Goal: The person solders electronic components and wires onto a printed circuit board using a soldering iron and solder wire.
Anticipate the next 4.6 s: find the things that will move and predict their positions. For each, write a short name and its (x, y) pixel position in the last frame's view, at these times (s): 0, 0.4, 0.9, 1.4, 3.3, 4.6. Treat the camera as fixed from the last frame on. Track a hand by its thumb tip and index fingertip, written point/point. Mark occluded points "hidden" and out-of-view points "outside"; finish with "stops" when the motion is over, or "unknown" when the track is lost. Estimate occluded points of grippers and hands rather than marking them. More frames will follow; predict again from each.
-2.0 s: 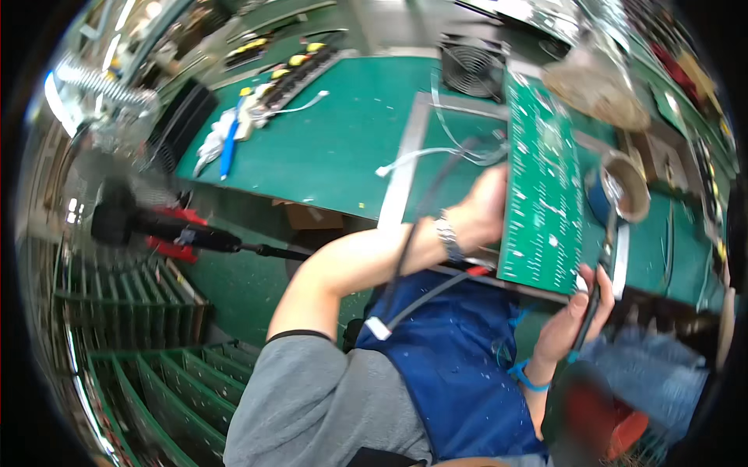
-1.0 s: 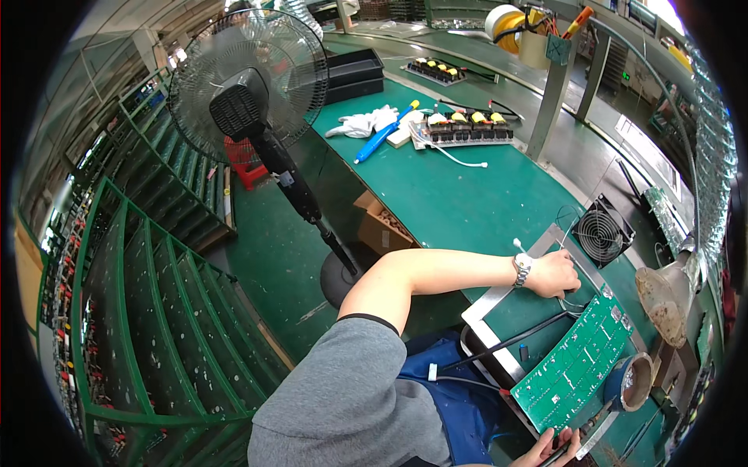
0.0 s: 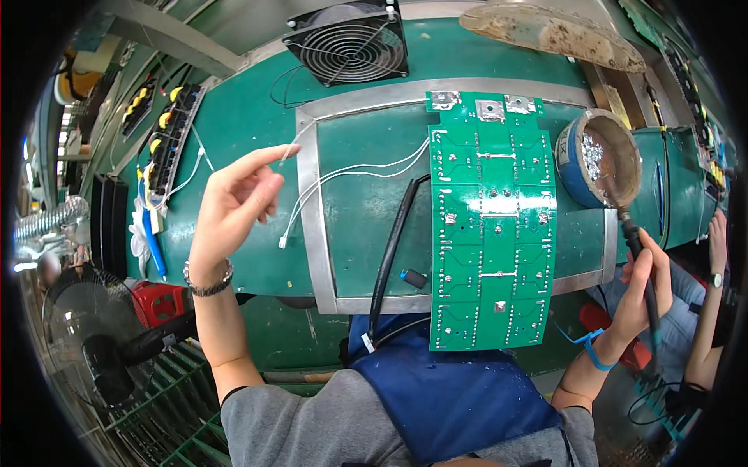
soldering iron: (637, 251) (605, 199) (540, 171) (527, 182) (527, 243) (525, 278)
solder wire: (290, 147) (353, 161) (355, 156) (365, 156) (388, 202) (387, 242)
left hand: (280, 182)/(296, 165) (390, 151)/(407, 130) (380, 153)/(392, 136) (388, 158)/(401, 139) (405, 212)/(420, 194) (405, 250)/(423, 231)
right hand: (648, 252)/(647, 232) (620, 205)/(614, 183) (557, 169)/(544, 155) (543, 189)/(535, 164) (545, 255)/(543, 234) (546, 293)/(544, 273)

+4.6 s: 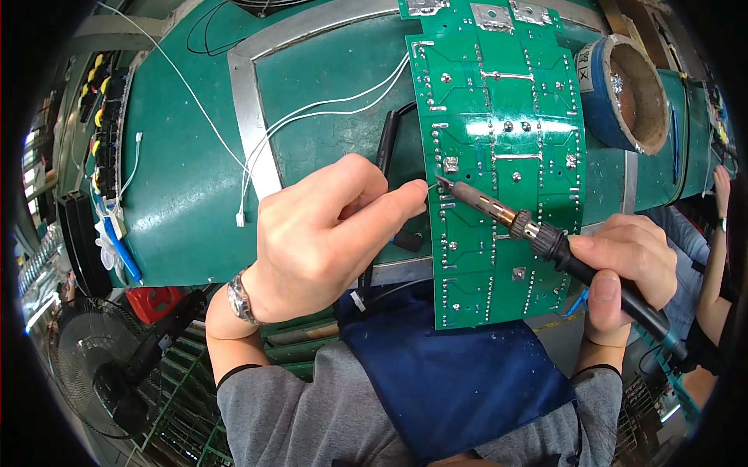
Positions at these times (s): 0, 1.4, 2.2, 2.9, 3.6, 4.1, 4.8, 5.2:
soldering iron: (559, 251) (547, 295) (545, 320) (548, 341) (538, 352) (527, 362) (662, 214) (585, 175)
solder wire: (362, 204) (375, 249) (377, 270) (376, 307) (378, 305) (380, 316) (339, 95) (316, 99)
left hand: (390, 211)/(412, 185) (383, 264)/(415, 237) (388, 282)/(417, 259) (382, 318)/(411, 304) (395, 314)/(421, 294) (394, 313)/(423, 301) (377, 85)/(391, 66) (359, 77)/(369, 57)
right hand: (588, 276)/(581, 242) (572, 325)/(569, 289) (569, 347)/(568, 317) (570, 363)/(567, 339) (558, 371)/(556, 350) (547, 378)/(545, 361) (670, 216)/(676, 195) (614, 210)/(611, 159)

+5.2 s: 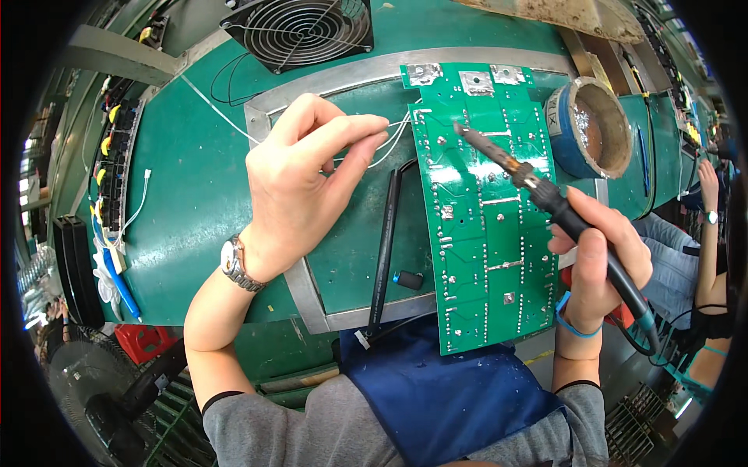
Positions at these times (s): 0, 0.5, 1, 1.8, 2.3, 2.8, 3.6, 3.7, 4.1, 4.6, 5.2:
soldering iron: (555, 207) (520, 197) (528, 203) (510, 224) (509, 246) (518, 268) (506, 297) (504, 297) (511, 314) (518, 331) (517, 347)
solder wire: (333, 158) (343, 161) (343, 166) (354, 157) (364, 171) (368, 194) (376, 203) (371, 195) (377, 227) (372, 235) (355, 255)
left hand: (369, 139)/(378, 122) (374, 141)/(385, 121) (377, 145)/(385, 127) (392, 161)/(400, 144) (394, 179)/(413, 163) (400, 206)/(407, 196) (404, 225)/(422, 210) (401, 224)/(419, 208) (403, 252)/(425, 236) (398, 263)/(422, 250) (394, 285)/(420, 271)
right hand: (581, 230)/(576, 190) (534, 217)/(532, 175) (538, 227)/(543, 186) (526, 250)/(529, 213) (519, 276)/(523, 238) (530, 302)/(535, 262) (511, 325)/(518, 293) (511, 327)/(518, 295) (520, 345)/(528, 313) (527, 362)/(533, 331) (525, 375)/(530, 347)

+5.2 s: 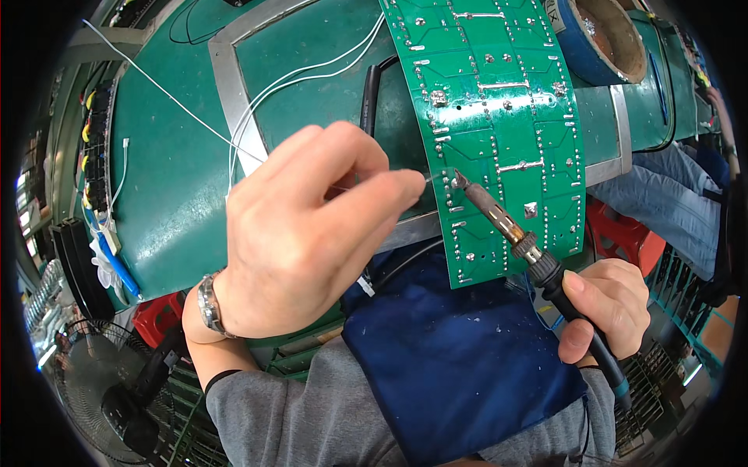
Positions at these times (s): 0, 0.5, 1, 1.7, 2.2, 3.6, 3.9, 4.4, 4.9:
soldering iron: (547, 274) (528, 286) (523, 297) (527, 315) (530, 331) (662, 174) (649, 136) (639, 132) (633, 127)
solder wire: (351, 189) (355, 197) (371, 217) (366, 219) (368, 231) (308, 156) stops
left hand: (382, 198)/(411, 174) (380, 213)/(425, 191) (391, 229)/(424, 208) (404, 250)/(427, 235) (395, 272)/(425, 254) (281, 232)/(265, 194) (116, 46)/(114, 33) outside outside
right hand: (560, 314)/(565, 274) (540, 326)/(548, 294) (531, 340)/(538, 307) (532, 354)/(539, 323) (541, 368)/(547, 334) (674, 197)/(676, 167) (662, 155)/(661, 132) (660, 177)/(653, 142) (654, 166)/(643, 130)

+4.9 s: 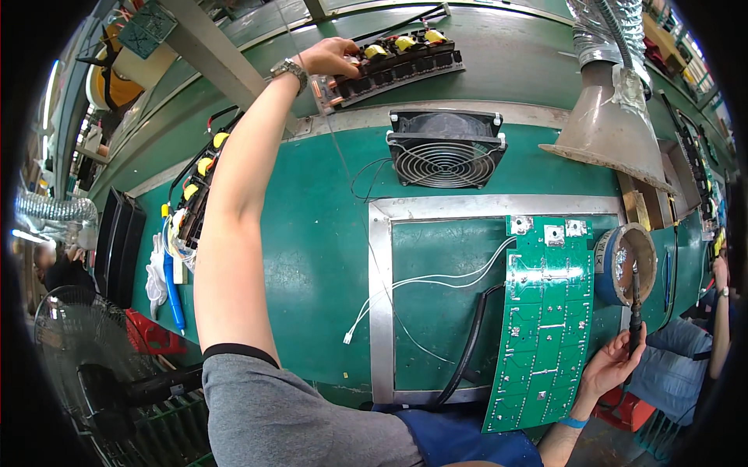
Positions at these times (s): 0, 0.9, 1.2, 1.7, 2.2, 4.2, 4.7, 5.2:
soldering iron: (635, 321) (631, 303) (637, 299) (644, 334) (639, 359) (598, 317) (597, 326) (599, 328)
solder wire: (386, 292) (386, 292) (386, 292) (400, 277) (355, 267) (484, 237) (494, 255) (489, 240)
circuit board assembly with yellow transformers: (392, 63) (296, 248) (298, 263) stops
left hand: (357, 74)/(356, 51) (267, 282)/(242, 253) (272, 311)/(244, 284) (435, 357)/(448, 342) (423, 321)/(426, 316) (526, 264)/(533, 255) (530, 281)/(542, 270) (525, 273)/(539, 261)
right hand: (643, 349)/(643, 321) (642, 333)/(639, 304) (645, 328)/(643, 299) (650, 347)/(653, 324) (641, 382)/(648, 353) (602, 318)/(604, 302) (606, 331)/(608, 314) (607, 332)/(609, 314)

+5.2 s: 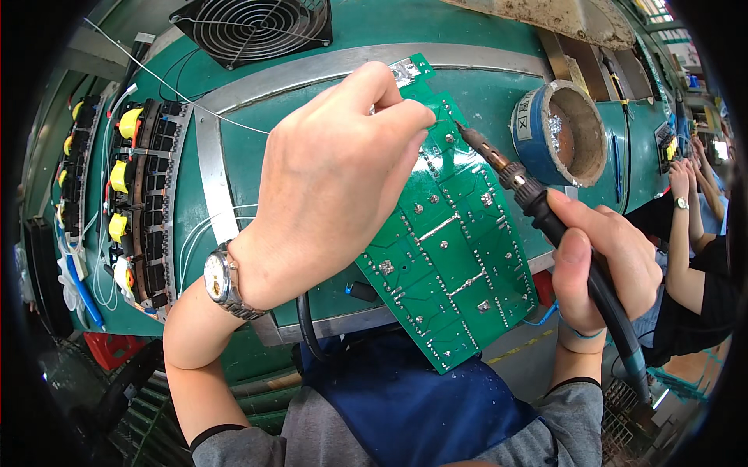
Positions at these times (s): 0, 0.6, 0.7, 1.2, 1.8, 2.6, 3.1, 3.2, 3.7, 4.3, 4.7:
soldering iron: (543, 214) (548, 229) (543, 229) (557, 256) (566, 278) (559, 288) (574, 302) (572, 303) (559, 305) (558, 319) (566, 336)
solder wire: (380, 123) (400, 147) (401, 148) (421, 171) (427, 193) (443, 211) (452, 309) (444, 287) (430, 224) (444, 241) (446, 265)
left hand: (404, 137)/(422, 117) (426, 167)/(442, 151) (427, 166)/(444, 150) (433, 192)/(455, 176) (435, 211)/(465, 196) (435, 230)/(476, 213) (458, 335)/(468, 324) (467, 301)/(489, 291) (457, 241)/(486, 230) (459, 256)/(495, 246) (462, 274)/(502, 263)
right hand: (558, 222)/(557, 192) (567, 240)/(566, 211) (561, 239)/(560, 213) (575, 268)/(577, 241) (582, 291)/(586, 265) (569, 311)/(576, 281) (588, 333)/(594, 302) (584, 333)/(590, 304) (568, 328)/(574, 302) (561, 348)/(569, 319) (572, 358)/(579, 333)

